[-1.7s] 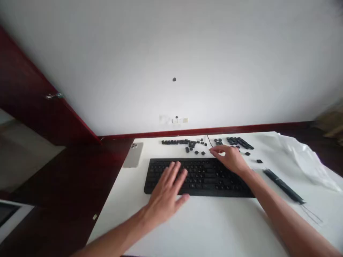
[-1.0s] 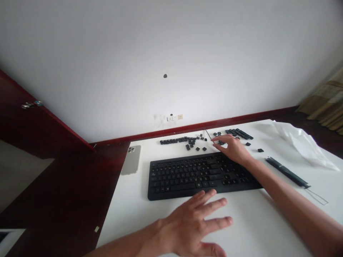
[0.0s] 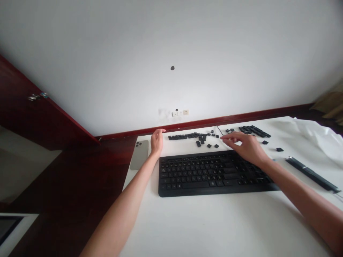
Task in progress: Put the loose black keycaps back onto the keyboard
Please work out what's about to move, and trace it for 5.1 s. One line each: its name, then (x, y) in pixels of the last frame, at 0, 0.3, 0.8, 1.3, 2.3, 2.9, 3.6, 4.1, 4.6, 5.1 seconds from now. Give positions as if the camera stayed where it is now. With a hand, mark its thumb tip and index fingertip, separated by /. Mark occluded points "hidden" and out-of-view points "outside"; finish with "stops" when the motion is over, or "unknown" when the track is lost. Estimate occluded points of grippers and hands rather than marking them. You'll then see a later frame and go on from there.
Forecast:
small black keycap: (174, 138) (174, 138) (173, 138) (170, 140) (176, 149) hidden hidden hidden hidden (180, 149)
left hand: (161, 129)/(165, 132) (159, 128)/(164, 132) (160, 128)/(164, 131) (161, 130)/(165, 131) (164, 132)/(167, 133) stops
right hand: (224, 140)/(221, 140) (189, 141)/(185, 139) (172, 141)/(170, 139) (171, 141)/(168, 140) (177, 150)/(177, 150) (181, 149)/(178, 150) (181, 148)/(178, 149) (182, 149)/(179, 149) (182, 148)/(178, 150) (181, 145)/(178, 147)

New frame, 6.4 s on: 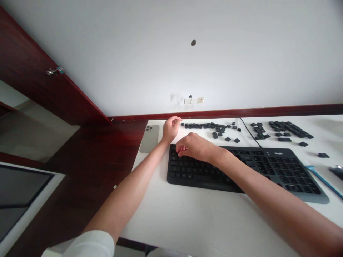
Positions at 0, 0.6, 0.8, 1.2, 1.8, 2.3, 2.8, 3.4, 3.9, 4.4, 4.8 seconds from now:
right hand: (181, 153)/(179, 155) (182, 153)/(181, 160) (178, 156)/(179, 164) (174, 156)/(174, 162) (173, 153)/(175, 161) (177, 152)/(177, 157) (181, 152)/(181, 156) (183, 156)/(182, 158) (183, 157)/(182, 159) (249, 119)/(247, 116) (244, 132)/(241, 125)

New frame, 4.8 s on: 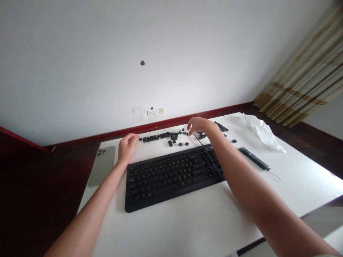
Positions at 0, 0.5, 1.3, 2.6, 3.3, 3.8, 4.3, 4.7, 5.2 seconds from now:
right hand: (190, 136)/(188, 131) (178, 132)/(181, 134) (180, 131)/(179, 134) (191, 136)/(192, 135) (208, 118)/(207, 118) (192, 135)/(189, 132) (190, 135)/(189, 134) (190, 134)/(189, 132) (147, 178)/(149, 177)

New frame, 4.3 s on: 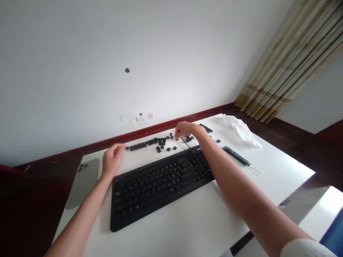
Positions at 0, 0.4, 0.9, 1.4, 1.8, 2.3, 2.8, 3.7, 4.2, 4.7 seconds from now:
right hand: (178, 139)/(176, 138) (178, 138)/(176, 137) (133, 190)/(136, 189) (136, 167)/(139, 167) (143, 166)/(142, 168) (175, 125)/(173, 125) (186, 134)/(186, 131) (186, 134)/(189, 131) (184, 136)/(189, 132) (186, 135)/(190, 130)

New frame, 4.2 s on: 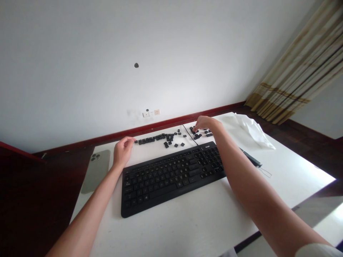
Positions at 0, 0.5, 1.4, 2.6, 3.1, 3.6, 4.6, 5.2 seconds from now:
left hand: (133, 140)/(136, 141) (133, 141)/(136, 141) (133, 141)/(135, 141) (136, 142)/(138, 142) (134, 146)/(137, 140) (136, 144)/(135, 139) (144, 146)/(139, 135) (137, 141)/(137, 135)
right hand: (192, 133)/(197, 129) (194, 132)/(198, 127) (193, 129)/(199, 127) (169, 131)/(167, 132) (161, 137)/(161, 139) (160, 136)/(160, 139) (148, 145)/(141, 146) (145, 147)/(140, 147)

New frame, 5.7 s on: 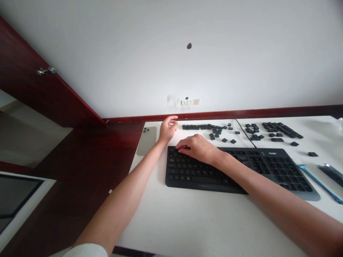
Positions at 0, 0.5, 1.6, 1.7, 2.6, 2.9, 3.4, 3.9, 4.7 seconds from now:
left hand: (177, 123)/(178, 118) (177, 123)/(179, 120) (178, 123)/(181, 121) (178, 123)/(180, 121) (179, 124)/(182, 123) stops
right hand: (181, 150)/(176, 151) (179, 150)/(180, 156) (181, 150)/(177, 152) (181, 149)/(176, 151) (183, 151)/(181, 157) (182, 151)/(180, 156) (181, 149)/(177, 152) (181, 149)/(176, 151) (181, 150)/(180, 156)

